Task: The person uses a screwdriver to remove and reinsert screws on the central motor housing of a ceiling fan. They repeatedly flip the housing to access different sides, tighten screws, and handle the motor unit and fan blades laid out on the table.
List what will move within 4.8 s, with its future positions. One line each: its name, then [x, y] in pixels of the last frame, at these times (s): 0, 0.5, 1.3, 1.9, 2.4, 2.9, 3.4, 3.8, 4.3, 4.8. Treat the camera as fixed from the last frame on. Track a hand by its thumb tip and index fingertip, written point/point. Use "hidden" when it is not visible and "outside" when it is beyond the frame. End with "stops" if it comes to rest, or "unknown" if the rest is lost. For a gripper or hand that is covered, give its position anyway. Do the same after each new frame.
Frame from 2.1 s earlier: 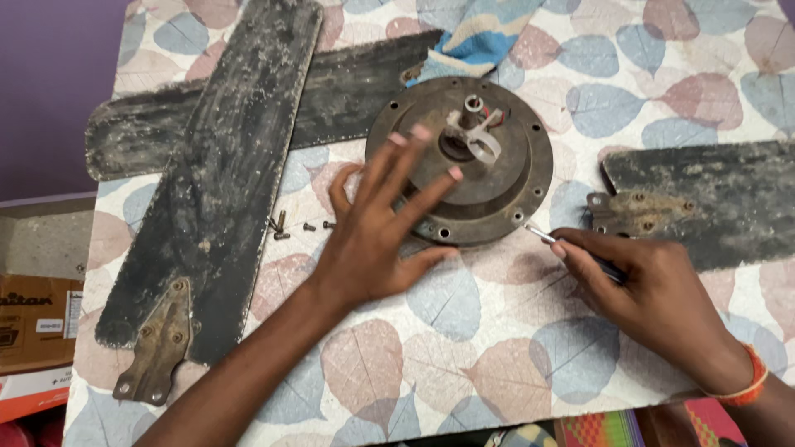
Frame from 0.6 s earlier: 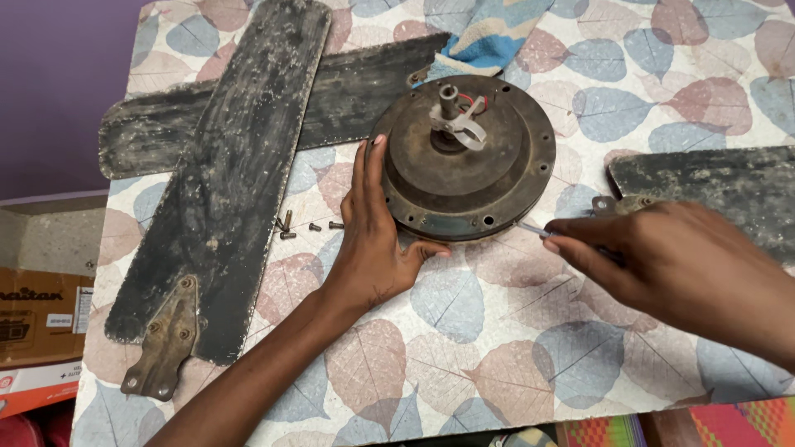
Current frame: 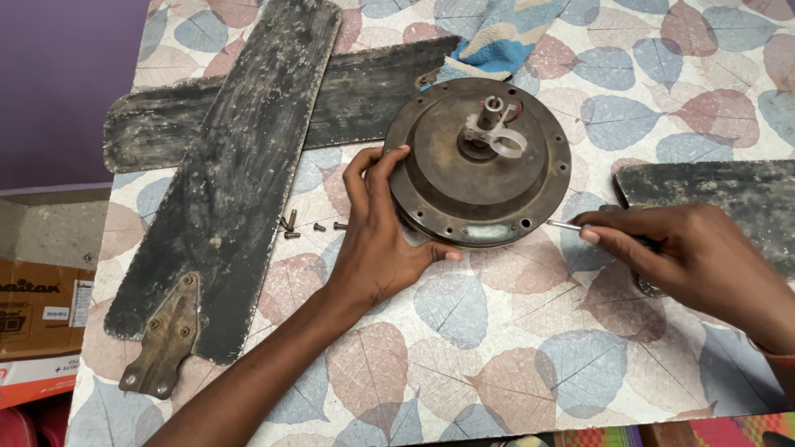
round ceiling fan motor housing: [477, 161] [494, 158] [496, 153] [493, 158] [509, 151] [501, 152] [502, 151] [505, 154] [509, 154] [510, 148]
small blue-handled screwdriver: [602, 233] [636, 198] [619, 236] [593, 260] [640, 216] [631, 218] [617, 245] [618, 238] [623, 226] [569, 268]
left hand: [464, 262]/[397, 144] [464, 261]/[412, 142] [485, 253]/[388, 114] [482, 249]/[394, 120] [461, 264]/[404, 179] [493, 248]/[394, 125] [496, 250]/[394, 127] [500, 249]/[395, 127] [500, 253]/[400, 129] [506, 249]/[404, 142]
right hand: [591, 246]/[596, 238] [623, 201]/[622, 185] [606, 246]/[613, 234] [577, 270]/[586, 254] [626, 222]/[633, 199] [615, 227]/[617, 195] [604, 256]/[604, 233] [613, 250]/[615, 234] [626, 246]/[625, 239] [562, 281]/[560, 263]

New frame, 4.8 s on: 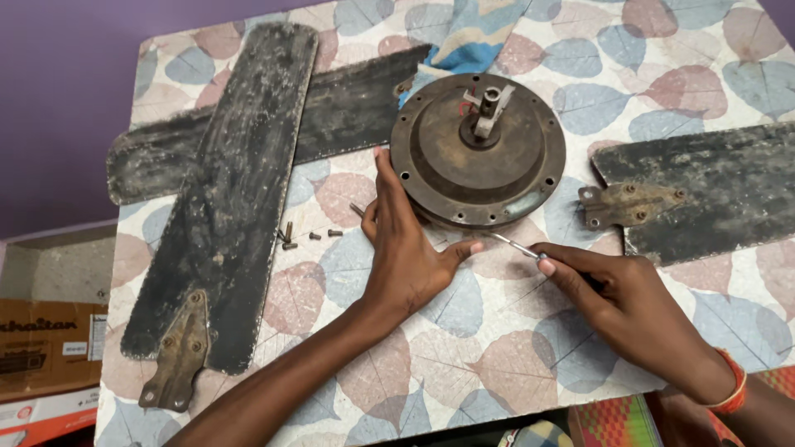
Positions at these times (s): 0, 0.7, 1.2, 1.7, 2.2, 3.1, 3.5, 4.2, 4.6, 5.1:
round ceiling fan motor housing: [477, 151] [470, 149] [472, 149] [474, 151] [475, 155] [492, 162] [503, 162] [496, 184] [462, 205] [467, 191]
small blue-handled screwdriver: [549, 260] [557, 256] [559, 256] [581, 255] [595, 150] [614, 155] [635, 160] [635, 215] [568, 283] [570, 281]
left hand: [487, 248]/[376, 156] [484, 232]/[390, 161] [480, 236]/[378, 133] [476, 237]/[375, 136] [475, 247]/[389, 139] [482, 252]/[396, 142] [476, 251]/[399, 150] [374, 132]/[420, 149] [364, 150]/[383, 154] [358, 118]/[385, 83]
right hand: [543, 272]/[541, 256] [554, 264]/[554, 241] [556, 261]/[556, 242] [589, 256]/[576, 237] [566, 160]/[568, 146] [567, 150]/[551, 166] [576, 153]/[572, 135] [572, 211]/[584, 149] [541, 260]/[542, 216] [556, 232]/[527, 227]

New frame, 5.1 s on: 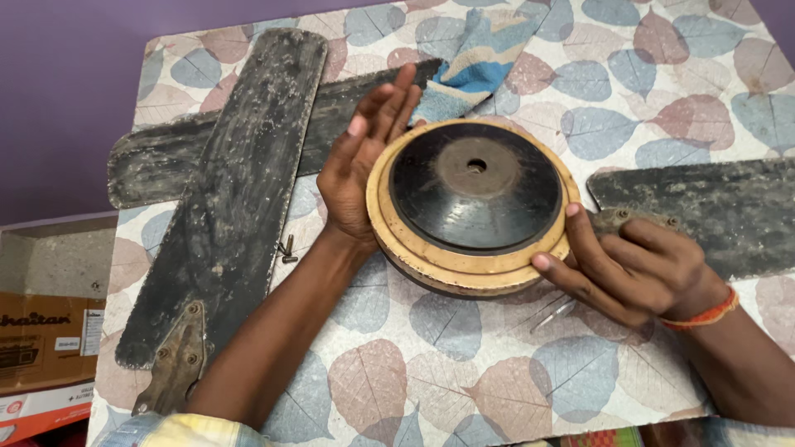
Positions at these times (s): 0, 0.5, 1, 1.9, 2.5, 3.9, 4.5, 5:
round ceiling fan motor housing: [473, 206] [467, 197] [450, 241] [457, 218] [456, 213] [471, 195] [485, 159] [483, 151]
small blue-handled screwdriver: [575, 302] [586, 283] [573, 338] [585, 281] [583, 280] [593, 193] [595, 179] [593, 161]
left hand: [365, 129]/[393, 93] [435, 173]/[445, 135] [456, 179]/[477, 150] [499, 159]/[495, 140] [516, 175]/[516, 136] [371, 160]/[393, 125] [442, 96]/[433, 53] [533, 144]/[523, 79]
right hand: [562, 251]/[533, 245] [570, 223]/[552, 210] [534, 297]/[521, 289] [545, 245]/[553, 237] [531, 244]/[542, 232] [565, 185]/[544, 222] [574, 161]/[547, 209] [578, 130]/[557, 186]

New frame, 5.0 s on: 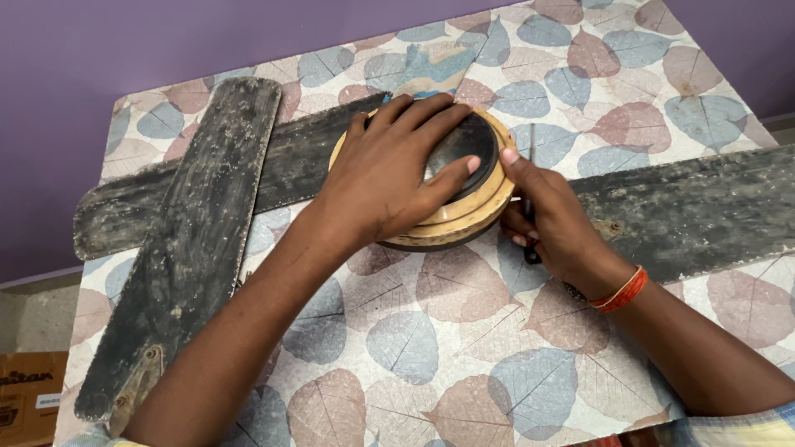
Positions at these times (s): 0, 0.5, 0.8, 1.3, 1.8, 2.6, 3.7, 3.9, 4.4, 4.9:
small blue-handled screwdriver: [530, 180] [532, 172] [531, 170] [569, 184] [536, 210] [536, 267] [520, 261] stops
left hand: [467, 168]/[457, 105] [478, 168]/[455, 101] [472, 154]/[457, 99] [473, 131]/[452, 101] [507, 160]/[480, 116] [500, 136]/[460, 92] [493, 133]/[449, 90] [492, 132]/[450, 86] [501, 141]/[457, 91] [506, 142]/[461, 96]
right hand: [512, 151]/[500, 206] [519, 150]/[502, 192] [519, 149]/[491, 187] [574, 159]/[551, 182] [535, 214]/[535, 200] [526, 277]/[528, 256] [521, 277]/[540, 280] [518, 283]/[538, 285] [529, 286]/[539, 266] [550, 270]/[531, 241]

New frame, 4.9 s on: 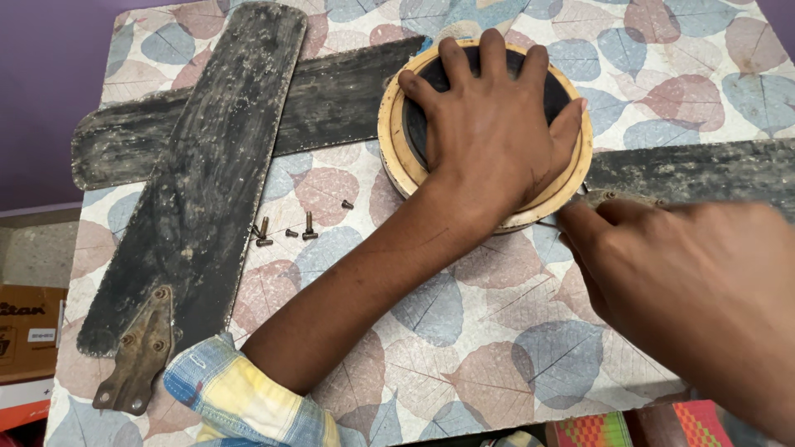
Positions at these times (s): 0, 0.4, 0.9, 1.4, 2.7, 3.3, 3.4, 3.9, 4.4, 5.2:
round ceiling fan motor housing: [484, 134] [487, 134] [468, 124] [461, 128] [461, 134] [468, 134] stops
small blue-handled screwdriver: [571, 232] [566, 246] [558, 223] hidden [557, 225] [555, 222] [549, 226] [552, 227] [556, 228] [587, 215]
left hand: [573, 106]/[527, 50] [575, 116]/[534, 62] [541, 86]/[504, 30] [533, 87]/[499, 41] [521, 75]/[493, 48] [539, 93]/[512, 51] [537, 96]/[512, 53] [547, 101]/[515, 52] [552, 99]/[518, 47] [542, 89]/[508, 47]
right hand: [608, 247]/[585, 217] [576, 269]/[605, 266] [559, 243]/[584, 248] [602, 236]/[560, 190] [589, 258]/[568, 222] [599, 246]/[581, 210] [598, 254]/[585, 221] [582, 246]/[595, 234] [594, 248]/[596, 225] [572, 228]/[594, 226]

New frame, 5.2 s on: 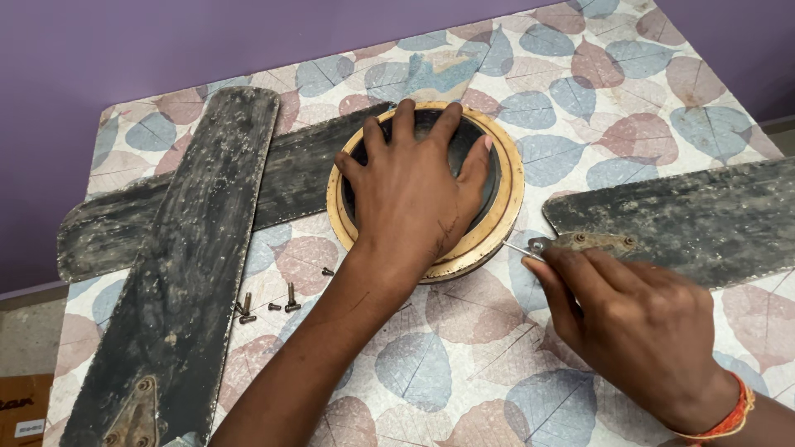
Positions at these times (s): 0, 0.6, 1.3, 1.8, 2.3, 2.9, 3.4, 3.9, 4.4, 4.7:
small blue-handled screwdriver: [544, 260] [537, 259] [520, 258] [528, 262] [520, 255] [545, 201] [545, 198] [536, 208] [524, 231] [515, 233]
left hand: [483, 148]/[449, 109] [488, 156]/[453, 113] [486, 160]/[452, 116] [485, 157]/[451, 113] [483, 155]/[456, 113] [493, 169]/[470, 121] [494, 183]/[481, 137] [486, 196]/[486, 139] [477, 151]/[454, 108] [493, 176]/[463, 118]
right hand: [531, 273]/[553, 268] [556, 275]/[579, 271] [558, 264]/[578, 271] [525, 278]/[556, 275] [560, 254]/[536, 229] [535, 200]/[547, 198] [540, 209]/[535, 192] [529, 222]/[530, 208] [520, 241]/[536, 233] [514, 245]/[531, 237]

